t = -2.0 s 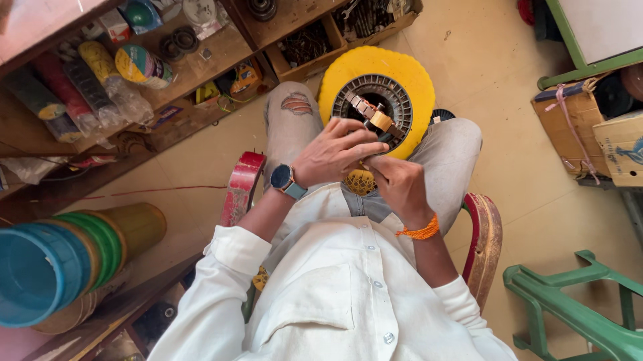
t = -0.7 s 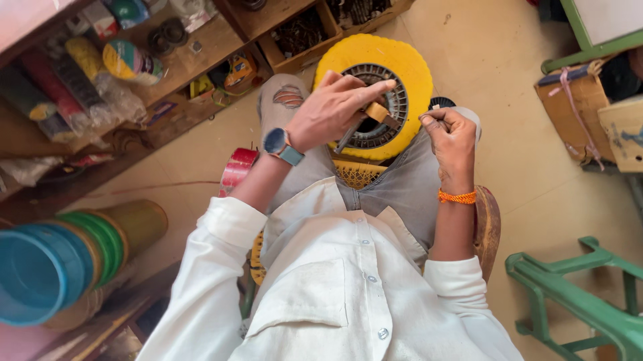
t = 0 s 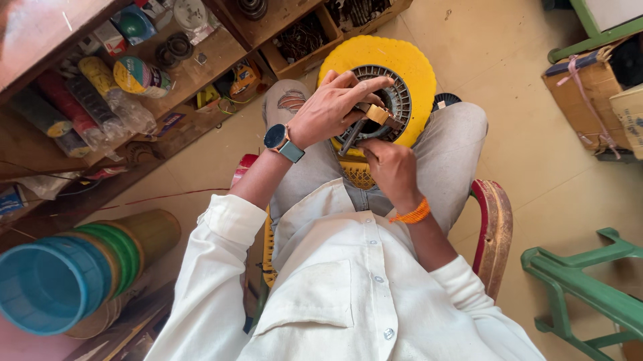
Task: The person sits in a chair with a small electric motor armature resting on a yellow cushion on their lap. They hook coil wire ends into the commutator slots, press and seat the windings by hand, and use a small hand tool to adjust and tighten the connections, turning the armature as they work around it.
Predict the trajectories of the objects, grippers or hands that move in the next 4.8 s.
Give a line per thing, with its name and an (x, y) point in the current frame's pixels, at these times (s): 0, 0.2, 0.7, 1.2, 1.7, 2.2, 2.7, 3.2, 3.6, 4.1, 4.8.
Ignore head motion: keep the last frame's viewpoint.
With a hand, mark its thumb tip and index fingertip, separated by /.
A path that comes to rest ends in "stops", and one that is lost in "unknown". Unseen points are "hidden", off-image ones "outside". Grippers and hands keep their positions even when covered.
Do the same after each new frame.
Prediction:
metal winding tool with tan band: (377, 114) (380, 114) (382, 112) (389, 107) (380, 109) (378, 111) (384, 111) (387, 110) (389, 105) (381, 111) (382, 112)
thin copper coil wire: (362, 145) (363, 153) (382, 102) (426, 92) (435, 120) (362, 154) (365, 151) (393, 93) (418, 111) (403, 134) (369, 161)
left hand: (364, 119)/(388, 76) (362, 130)/(382, 114) (371, 127)/(345, 90) (376, 115)/(360, 79) (367, 115)/(396, 66) (362, 115)/(387, 76) (366, 150)/(375, 123) (372, 117)/(350, 87) (375, 111)/(376, 83) (371, 122)/(402, 64) (371, 152)/(391, 136)
right hand: (364, 149)/(361, 144) (370, 158)/(365, 154) (388, 102)/(388, 97) (428, 90)/(426, 86) (440, 123)/(438, 119) (368, 157)/(366, 153) (373, 154)/(368, 151) (395, 91)/(394, 89) (420, 105)/(417, 105) (412, 136)/(410, 132) (378, 165)/(371, 162)

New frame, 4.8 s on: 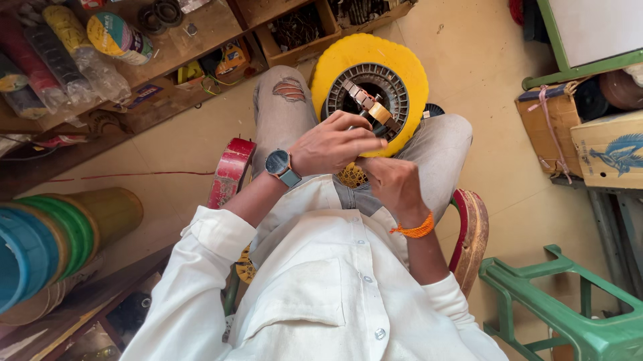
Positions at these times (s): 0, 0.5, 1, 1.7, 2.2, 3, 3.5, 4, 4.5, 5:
thin copper coil wire: (359, 160) (385, 95) (423, 103) (400, 133) (360, 145) (386, 97) (405, 105) (418, 123) (355, 145) (366, 139)
left hand: (362, 152)/(385, 138) (363, 126)/(349, 87) (375, 118)/(370, 85) (372, 124)/(406, 74) (371, 122)/(395, 103) (364, 123)/(343, 91) (373, 114)/(357, 75) (372, 120)/(404, 64) (363, 118)/(398, 87) (360, 152)/(367, 110)
right hand: (368, 165)/(361, 162) (393, 96)/(391, 90) (425, 100)/(424, 98) (407, 137)/(405, 133) (364, 148)/(364, 143) (395, 96)/(396, 94) (405, 101)/(405, 100) (423, 125)/(422, 123) (360, 148)/(357, 144) (373, 142)/(372, 138)

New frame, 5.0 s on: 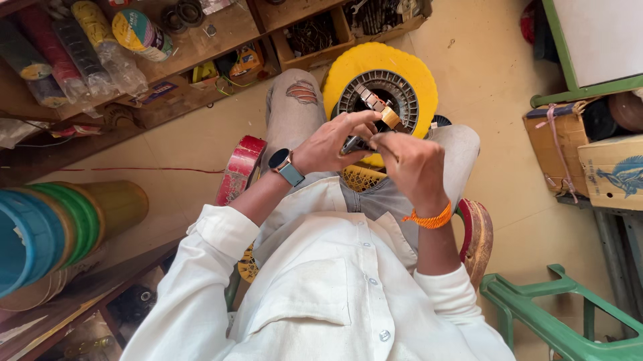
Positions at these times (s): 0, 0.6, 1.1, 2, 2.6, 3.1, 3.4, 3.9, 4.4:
thin copper coil wire: (372, 140) (402, 100) (424, 119) (370, 151) (393, 102) (408, 108) (420, 121) (386, 134) (369, 156)
left hand: (364, 154)/(374, 112) (382, 114)/(368, 82) (387, 127)/(412, 99) (364, 131)/(388, 119) (371, 122)/(359, 102) (382, 117)/(365, 93) (383, 120)/(410, 102) (372, 123)/(419, 79) (367, 156)/(386, 140)
right hand: (378, 144)/(377, 140) (407, 101)/(408, 100) (427, 118)/(427, 118) (373, 155)/(371, 150) (400, 100)/(402, 98) (410, 107)/(413, 108) (420, 120)/(421, 120) (390, 139)/(390, 137) (375, 156)/(375, 155)

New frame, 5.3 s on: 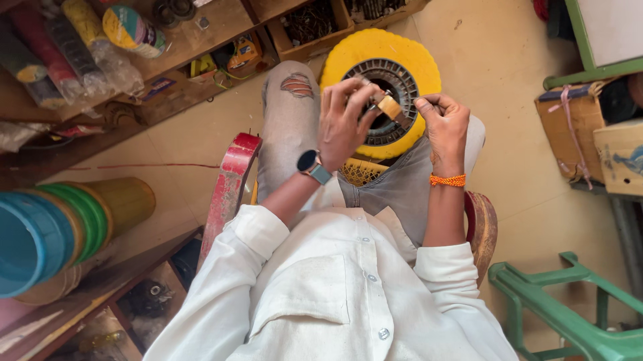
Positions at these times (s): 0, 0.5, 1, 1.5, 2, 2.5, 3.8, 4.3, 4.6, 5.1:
metal winding tool with tan band: (389, 106) (376, 113) (375, 112) (383, 113) (386, 110) (391, 107) (384, 111) (392, 108) (396, 105) (380, 115)
thin copper coil wire: (415, 100) (418, 120) (357, 141) (371, 140) (397, 88) (412, 103) (381, 137) (395, 93) (406, 97) (405, 121)
left hand: (377, 108)/(376, 84) (364, 111)/(402, 95) (361, 115)/(392, 88) (370, 149)/(373, 132) (371, 115)/(347, 77) (377, 113)/(388, 82) (375, 138)/(367, 108) (373, 114)/(354, 97) (381, 109)/(364, 90) (365, 112)/(405, 88)
right hand: (415, 95)/(415, 97) (423, 120)/(421, 119) (359, 143)/(358, 137) (376, 145)/(376, 140) (404, 86)/(403, 82) (414, 100)/(414, 98) (384, 140)/(389, 134) (399, 91)/(400, 90) (406, 94)/(404, 92) (411, 123)/(408, 120)

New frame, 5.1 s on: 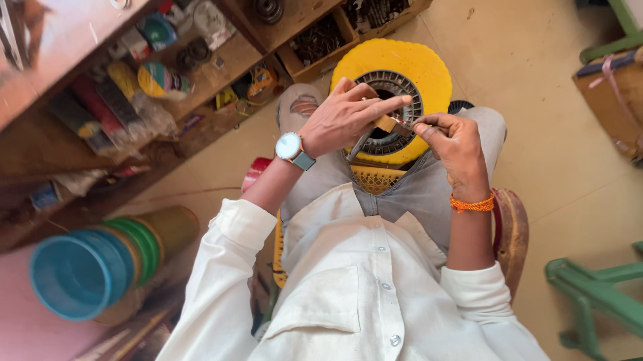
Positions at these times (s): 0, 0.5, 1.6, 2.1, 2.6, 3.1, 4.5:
thin copper coil wire: (413, 125) (370, 142) (419, 84) (433, 111) (424, 135) (358, 159) (419, 117)
left hand: (371, 122)/(406, 93) (367, 124)/(391, 96) (375, 121)/(351, 110) (372, 124)/(390, 107) (361, 125)/(394, 77) (364, 129)/(387, 94) (380, 122)/(392, 104)
right hand: (419, 127)/(416, 123) (373, 144)/(372, 140) (417, 81)/(421, 80) (432, 107)/(434, 103) (433, 136)/(428, 135) (361, 162)/(359, 159) (419, 116)/(420, 116)

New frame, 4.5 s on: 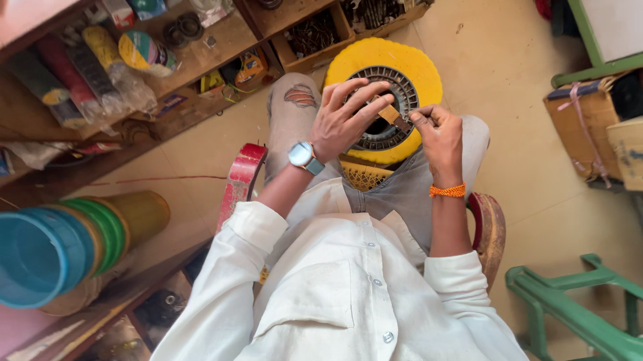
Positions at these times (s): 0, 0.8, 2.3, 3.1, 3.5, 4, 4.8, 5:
metal winding tool with tan band: (389, 113) (374, 117) (391, 116) (375, 119) (376, 118) (383, 115) (388, 108) (382, 116)
thin copper coil wire: (410, 114) (365, 133) (415, 104) (382, 140) (363, 145) (386, 128) (413, 109) (416, 118)
left hand: (373, 114)/(389, 94) (357, 117)/(380, 95) (369, 116)/(394, 100) (361, 123)/(397, 87) (364, 122)/(387, 94) (373, 133)/(351, 96) (376, 115)/(370, 83) (371, 122)/(398, 94)
right hand: (410, 113)/(411, 113) (367, 137)/(368, 133) (412, 98)/(415, 97) (387, 145)/(385, 139) (363, 147)/(366, 142) (395, 130)/(391, 128) (411, 99)/(412, 99) (415, 113)/(415, 110)

